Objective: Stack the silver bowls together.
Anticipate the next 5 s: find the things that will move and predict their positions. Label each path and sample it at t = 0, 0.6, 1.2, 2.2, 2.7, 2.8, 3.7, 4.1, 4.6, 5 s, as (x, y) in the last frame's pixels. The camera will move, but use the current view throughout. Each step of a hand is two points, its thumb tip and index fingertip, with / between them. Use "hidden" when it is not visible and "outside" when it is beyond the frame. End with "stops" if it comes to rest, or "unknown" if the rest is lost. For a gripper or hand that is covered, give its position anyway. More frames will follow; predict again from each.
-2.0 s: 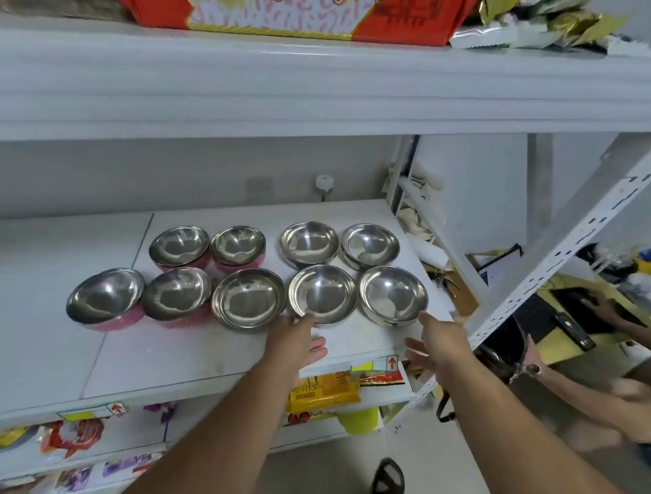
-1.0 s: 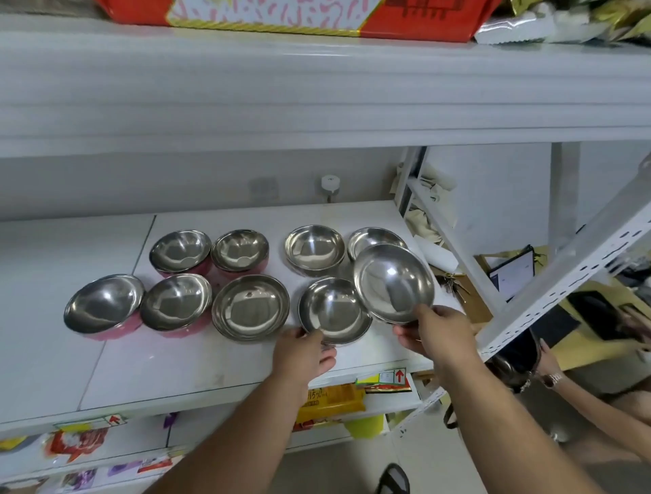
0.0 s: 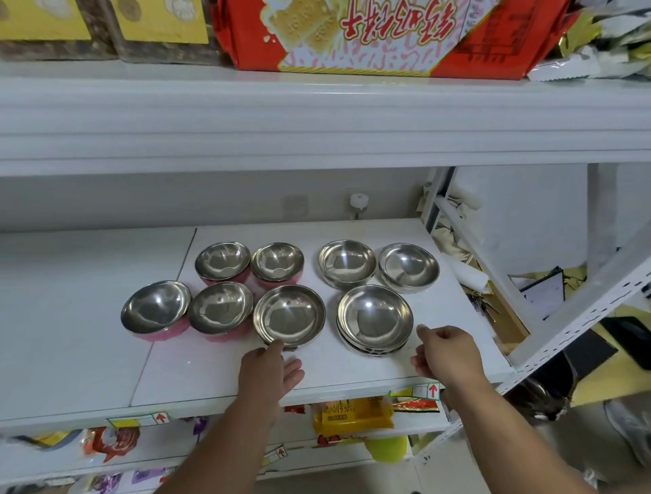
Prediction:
silver steel bowl: (289, 316) (289, 316) (292, 312) (335, 282) (380, 301) (380, 307) (379, 339) stops
silver steel bowl: (408, 266) (408, 266) (408, 266) (438, 251) (454, 254) (440, 261) (374, 312) stops
left hand: (286, 342)/(286, 349) (273, 340)/(268, 336) (284, 334)/(284, 329) (309, 303)/(312, 296) (345, 307)/(354, 308) (350, 309)/(357, 309) (317, 322)/(315, 314) (313, 301)/(317, 301) (321, 268)/(330, 265) (330, 274)/(336, 267)
right hand: (422, 328)/(420, 342) (372, 323)/(367, 336) (441, 286)/(440, 295) (461, 275)/(453, 281) (491, 285)/(478, 291) (478, 291)/(466, 298) (426, 308)/(427, 325) (436, 279)/(435, 297) (400, 249)/(390, 256) (385, 252)/(376, 269)

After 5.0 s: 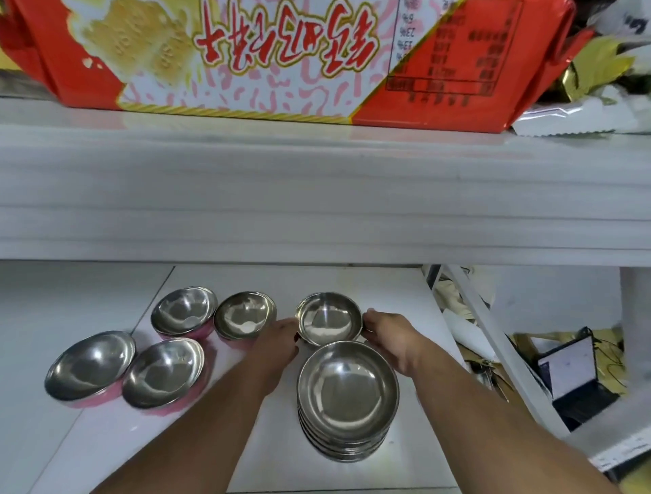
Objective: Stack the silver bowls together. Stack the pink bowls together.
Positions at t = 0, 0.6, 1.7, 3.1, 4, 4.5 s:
silver steel bowl: (330, 318) (330, 300) (347, 377) stops
left hand: (299, 338)/(307, 329) (290, 315)/(305, 319) (291, 386)/(315, 389) outside/(52, 486) (30, 390)/(38, 367) (47, 378)/(65, 366)
right hand: (368, 314)/(358, 332) (377, 292)/(362, 310) (413, 388)/(398, 380) outside/(195, 454) (154, 394)/(198, 388) (175, 392)/(166, 399)

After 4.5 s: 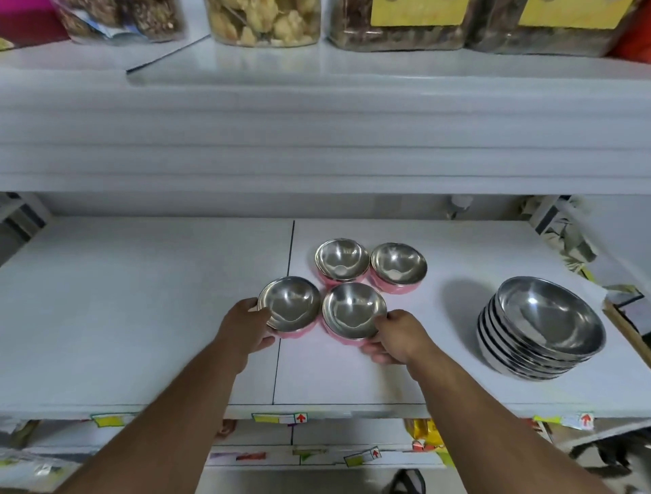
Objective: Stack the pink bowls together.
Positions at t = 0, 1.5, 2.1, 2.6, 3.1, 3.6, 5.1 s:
pink bowl with steel lining: (290, 306) (350, 351) stops
pink bowl with steel lining: (342, 261) (342, 261) (342, 261) (343, 259) (321, 248) (346, 287) (349, 325)
pink bowl with steel lining: (398, 267) (398, 267) (398, 267) (398, 265) (408, 258) (423, 251) (343, 292)
left hand: (266, 314)/(269, 305) (316, 345)/(321, 332) (312, 278)/(306, 272) (331, 272)/(334, 273) (303, 262)/(308, 253) (315, 292)/(324, 287) (320, 328)/(332, 317)
right hand: (381, 326)/(370, 332) (391, 326)/(382, 339) (408, 288)/(411, 295) (415, 281)/(403, 289) (424, 288)/(410, 288) (447, 279)/(429, 281) (396, 325)/(385, 326)

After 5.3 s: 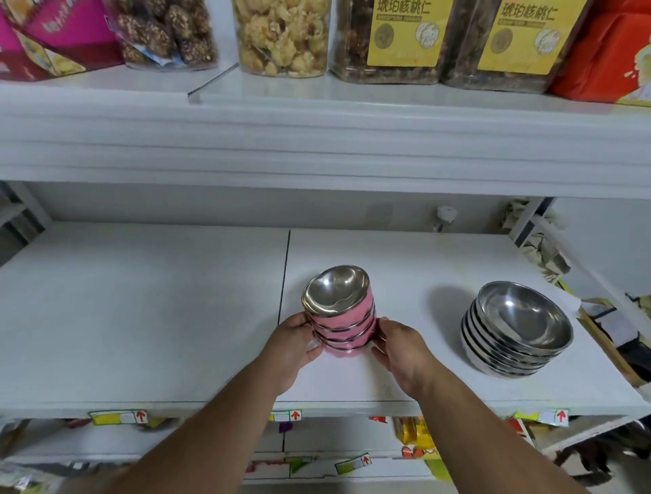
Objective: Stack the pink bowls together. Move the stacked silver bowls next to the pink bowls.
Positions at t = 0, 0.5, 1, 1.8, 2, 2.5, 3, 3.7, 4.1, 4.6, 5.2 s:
pink bowl with steel lining: (345, 349) (346, 351) (299, 340) (246, 340) (245, 340) (246, 324) (250, 294) (252, 288) stops
pink bowl with steel lining: (344, 338) (343, 340) (297, 330) (248, 331) (247, 331) (246, 314) (249, 284) (250, 277) stops
pink bowl with steel lining: (342, 326) (344, 328) (295, 318) (241, 321) (240, 321) (242, 303) (245, 273) (247, 266) stops
pink bowl with steel lining: (337, 294) (338, 295) (288, 285) (241, 287) (241, 287) (242, 270) (243, 244) stops
left hand: (319, 327)/(329, 316) (321, 329)/(322, 317) (264, 308)/(273, 302) (209, 318)/(222, 309) (214, 328)/(225, 313) (218, 310)/(229, 295) (222, 284)/(234, 273) (242, 327)/(240, 304) (294, 357)/(284, 329) (395, 400)/(373, 360) (510, 459)/(480, 407)
right hand: (382, 332)/(370, 341) (377, 330)/(365, 342) (330, 315)/(316, 324) (276, 318)/(264, 326) (272, 325)/(257, 333) (270, 309)/(264, 318) (270, 282)/(271, 288) (281, 317)/(294, 299) (324, 343)/(330, 315) (416, 391)/(413, 353) (556, 455)/(548, 415)

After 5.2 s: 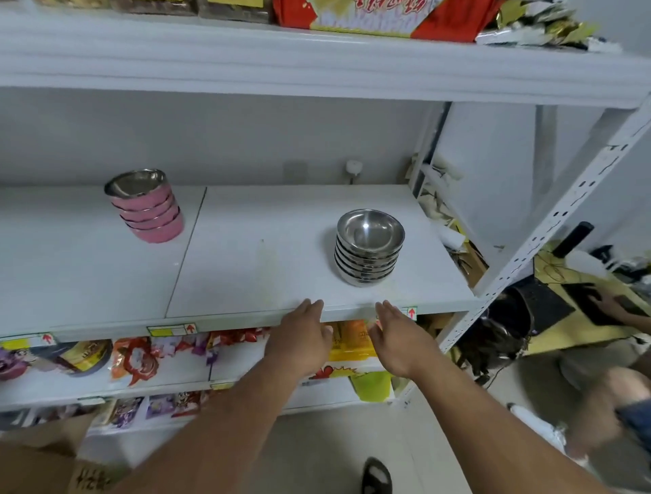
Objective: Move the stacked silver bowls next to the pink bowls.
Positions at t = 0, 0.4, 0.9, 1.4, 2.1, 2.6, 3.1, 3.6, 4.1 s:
silver steel bowl: (365, 274) (365, 274) (366, 278) (358, 271) (241, 270) (210, 274) (208, 275) (210, 273) (214, 256)
silver steel bowl: (363, 281) (363, 281) (364, 284) (356, 277) (244, 277) (213, 281) (211, 282) (214, 280) (217, 263)
silver steel bowl: (366, 268) (366, 268) (367, 271) (359, 264) (240, 264) (208, 268) (206, 268) (208, 266) (212, 249)
silver steel bowl: (367, 261) (367, 261) (368, 264) (361, 257) (239, 257) (205, 260) (204, 261) (204, 259) (209, 242)
silver steel bowl: (370, 233) (370, 233) (367, 234) (358, 226) (233, 223) (201, 226) (202, 229) (199, 226) (204, 211)
left hand: (329, 323)/(321, 296) (355, 280)/(339, 263) (340, 236)/(346, 239) (328, 227)/(335, 229) (186, 224)/(204, 225) (151, 221)/(174, 225) (154, 232)/(175, 234) (172, 273)/(177, 254) (182, 255)/(187, 234)
right hand: (370, 321)/(379, 301) (407, 280)/(409, 270) (410, 232)/(395, 246) (393, 222)/(375, 233) (270, 217)/(256, 227) (235, 222)/(226, 232) (234, 232)/(226, 240) (228, 263)/(207, 252) (231, 243)/(214, 235)

